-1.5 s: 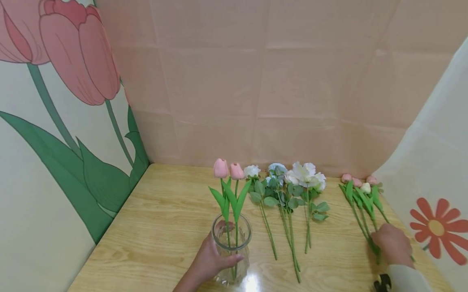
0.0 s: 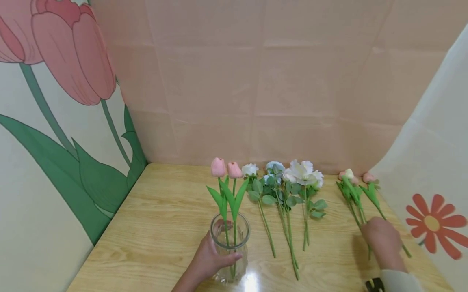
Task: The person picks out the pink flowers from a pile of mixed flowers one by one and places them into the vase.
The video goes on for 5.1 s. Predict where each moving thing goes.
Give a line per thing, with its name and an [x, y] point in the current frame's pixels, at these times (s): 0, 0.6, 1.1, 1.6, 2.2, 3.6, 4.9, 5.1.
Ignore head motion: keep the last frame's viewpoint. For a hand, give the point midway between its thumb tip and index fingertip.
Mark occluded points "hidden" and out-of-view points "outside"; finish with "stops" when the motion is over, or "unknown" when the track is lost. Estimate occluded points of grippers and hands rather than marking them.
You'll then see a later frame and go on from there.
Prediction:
cream white tulip: [359, 204] [349, 202] [342, 201] [334, 199] [322, 196] [298, 195] [277, 194] [277, 194]
right hand: [378, 232] [367, 230] [360, 227] [353, 223] [345, 222] [322, 221] [302, 216] [301, 216]

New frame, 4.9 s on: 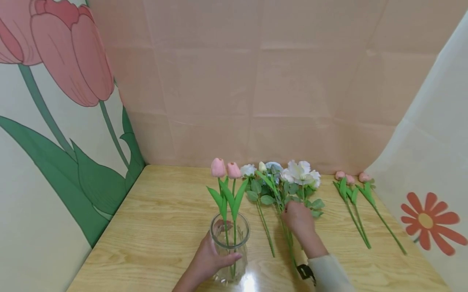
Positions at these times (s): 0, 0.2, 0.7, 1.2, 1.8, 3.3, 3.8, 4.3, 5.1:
right hand: [300, 215] [299, 215] [297, 215] [297, 214] [311, 210] [343, 216] [350, 216] [355, 216] [362, 222]

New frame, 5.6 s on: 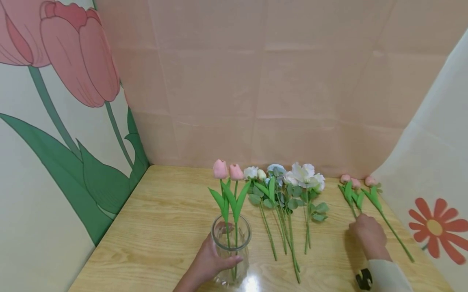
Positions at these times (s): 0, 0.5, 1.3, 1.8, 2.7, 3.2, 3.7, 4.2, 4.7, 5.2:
pink tulip: [351, 204] [351, 204] [351, 200] [350, 198] [353, 194] [348, 190] [346, 189] [344, 190] [343, 191] [336, 191]
right hand: [368, 227] [369, 226] [370, 226] [368, 223] [366, 220] [361, 217] [358, 218] [355, 220] [352, 221] [345, 222]

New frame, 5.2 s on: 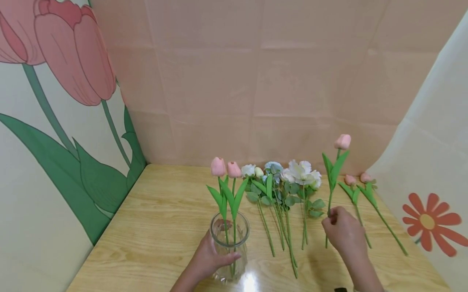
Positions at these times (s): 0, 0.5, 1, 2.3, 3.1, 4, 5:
pink tulip: [332, 187] [327, 188] [323, 188] [308, 185] [300, 183] [288, 179] [282, 172]
right hand: [341, 218] [337, 218] [332, 217] [315, 216] [305, 215] [294, 213] [284, 207]

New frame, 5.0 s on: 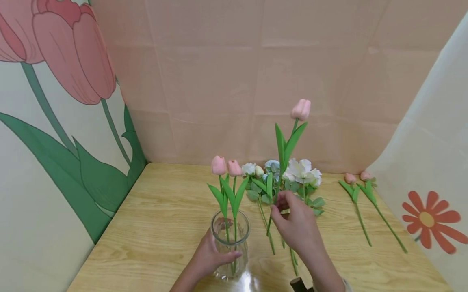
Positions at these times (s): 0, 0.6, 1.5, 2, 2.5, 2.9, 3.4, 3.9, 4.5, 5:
pink tulip: [282, 170] [284, 165] [281, 159] [268, 167] [258, 171] [253, 175] [247, 177] [247, 181] [238, 215] [238, 215]
right hand: [285, 205] [282, 200] [274, 196] [265, 199] [260, 205] [258, 209] [255, 212] [254, 216] [257, 217] [258, 217]

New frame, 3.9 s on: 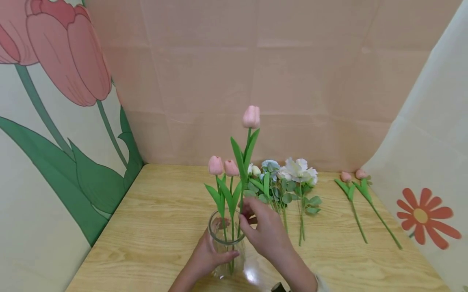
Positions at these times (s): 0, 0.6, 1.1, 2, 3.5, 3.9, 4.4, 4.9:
pink tulip: [244, 180] [235, 214] stops
right hand: [251, 215] [254, 216] [255, 216] [269, 212] [292, 213] [297, 213] [304, 213] [307, 213]

